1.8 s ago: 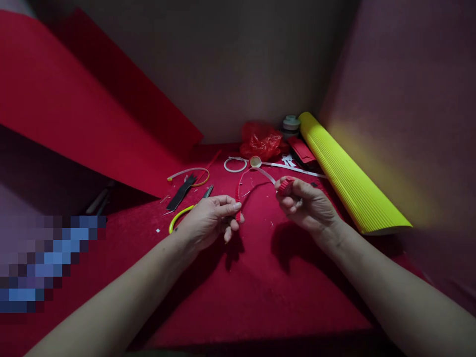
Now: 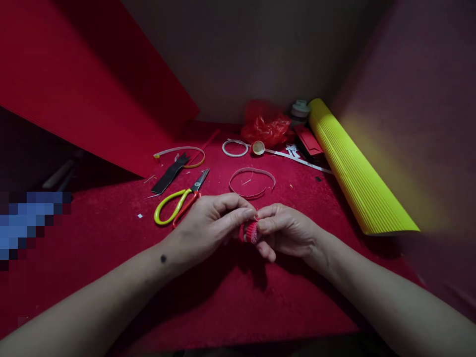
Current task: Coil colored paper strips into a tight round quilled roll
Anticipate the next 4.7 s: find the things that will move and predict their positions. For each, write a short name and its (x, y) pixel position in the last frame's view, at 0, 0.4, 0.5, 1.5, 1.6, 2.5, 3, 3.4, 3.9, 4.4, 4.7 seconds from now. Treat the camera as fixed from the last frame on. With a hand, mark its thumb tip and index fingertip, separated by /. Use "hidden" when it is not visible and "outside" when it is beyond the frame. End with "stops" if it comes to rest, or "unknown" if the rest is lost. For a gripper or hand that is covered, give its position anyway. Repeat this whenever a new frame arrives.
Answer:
red quilled paper roll: (250, 232) (252, 235) (251, 236) (251, 238) (252, 238) (249, 240) (246, 255) (248, 258) (246, 254) (247, 269) (247, 257)
left hand: (254, 212)/(254, 224) (254, 211)/(249, 226) (254, 211)/(248, 226) (256, 213)/(256, 214) (254, 214)/(254, 215) (242, 227)/(245, 234) (245, 239)/(241, 249) (245, 243)/(243, 248) (244, 240)/(243, 247) (245, 256)/(240, 264) (241, 245)/(241, 253)
right hand: (257, 227)/(252, 234) (259, 230)/(247, 236) (259, 229)/(246, 236) (257, 233)/(248, 241) (257, 232)/(249, 241) (255, 233)/(251, 244) (251, 256)/(248, 261) (249, 257)/(248, 262) (248, 256)/(249, 261) (246, 271)/(248, 271) (245, 263)/(248, 265)

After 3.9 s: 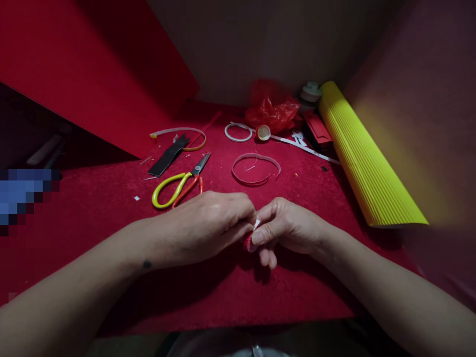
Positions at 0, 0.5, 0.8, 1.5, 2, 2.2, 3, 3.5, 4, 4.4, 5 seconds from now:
red quilled paper roll: (250, 241) (250, 255) (251, 244) (250, 253) (254, 243) (255, 242) (260, 235) (276, 202) (270, 203) (266, 205) (265, 208)
red corrugated paper strip: (256, 170) (256, 170) (256, 170) (256, 170) (256, 170) (256, 170) (282, 153) (257, 201) (257, 198) (261, 197) (262, 193)
left hand: (248, 227)/(246, 234) (248, 242)/(243, 250) (244, 231)/(244, 239) (249, 240)/(243, 252) (253, 231)/(259, 234) (254, 227)/(252, 236) (275, 177)/(268, 178) (250, 196)/(253, 184) (262, 212)/(257, 218) (262, 213)/(257, 226) (269, 207)/(260, 227)
right hand: (252, 243)/(252, 247) (250, 258)/(251, 258) (249, 250)/(251, 252) (250, 255)/(250, 255) (252, 247)/(252, 250) (254, 248)/(253, 250) (266, 243)/(257, 241) (276, 211)/(270, 209) (268, 210)/(266, 207) (264, 208)/(258, 206) (263, 209)/(260, 213)

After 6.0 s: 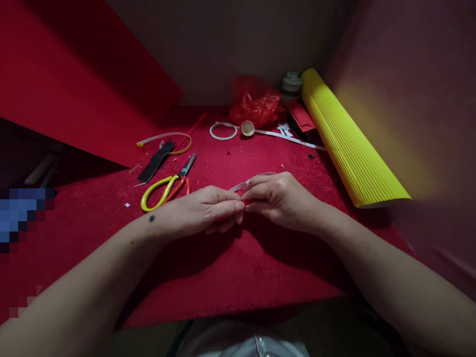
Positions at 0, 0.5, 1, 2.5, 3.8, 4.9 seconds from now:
red quilled paper roll: (246, 205) (245, 203) (240, 203) (238, 197) (244, 192) (246, 200)
red corrugated paper strip: (240, 186) (239, 192) (239, 210) (233, 203) (233, 215) (235, 219)
left hand: (247, 206)/(238, 227) (242, 207)/(236, 226) (237, 207)/(231, 225) (237, 198)/(232, 209) (241, 194)/(241, 199) (243, 202)/(238, 205)
right hand: (245, 204)/(241, 211) (243, 204)/(235, 207) (241, 203)/(234, 204) (246, 197)/(232, 196) (241, 201)/(234, 190) (242, 203)/(233, 203)

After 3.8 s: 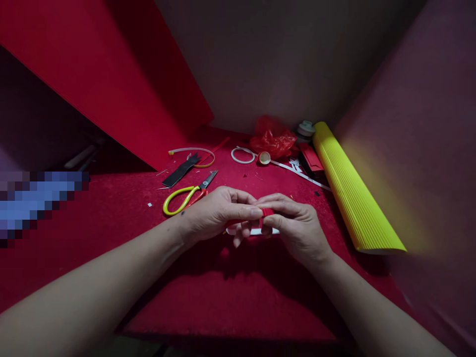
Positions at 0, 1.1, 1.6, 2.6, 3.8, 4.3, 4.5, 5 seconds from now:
red quilled paper roll: (266, 213) (264, 221) (265, 217) (268, 207) (262, 203) (257, 217) (257, 218) (259, 214)
red corrugated paper strip: (256, 232) (254, 237) (256, 245) (259, 245) (260, 257) (263, 237) stops
left hand: (263, 215)/(260, 219) (262, 222)/(255, 224) (259, 219)/(258, 220) (263, 207)/(254, 212) (264, 205)/(262, 208) (253, 220)/(252, 230) (254, 219)/(255, 227) (256, 216)/(259, 220)
right hand: (263, 221)/(260, 210) (260, 223)/(252, 221) (264, 225)/(259, 214) (267, 211)/(268, 201) (267, 198)/(266, 200) (257, 219)/(254, 219) (257, 217)/(258, 219) (264, 213)/(265, 212)

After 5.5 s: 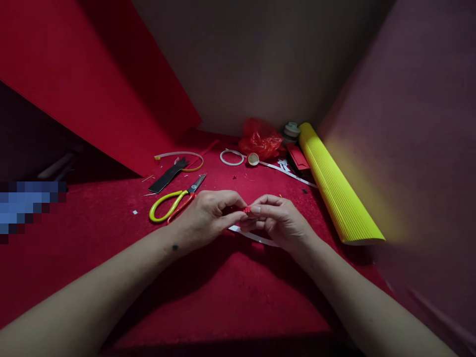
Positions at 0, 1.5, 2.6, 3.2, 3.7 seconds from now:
red corrugated paper strip: (254, 237) (247, 217) (245, 220) (249, 212) (253, 210)
left hand: (246, 214)/(245, 216) (248, 214)/(252, 211) (243, 219)/(238, 223) (246, 215)/(248, 212) (248, 215)/(254, 209)
right hand: (253, 210)/(254, 210) (255, 211)/(262, 209) (243, 218)/(249, 216) (252, 212)/(256, 210) (259, 209)/(260, 207)

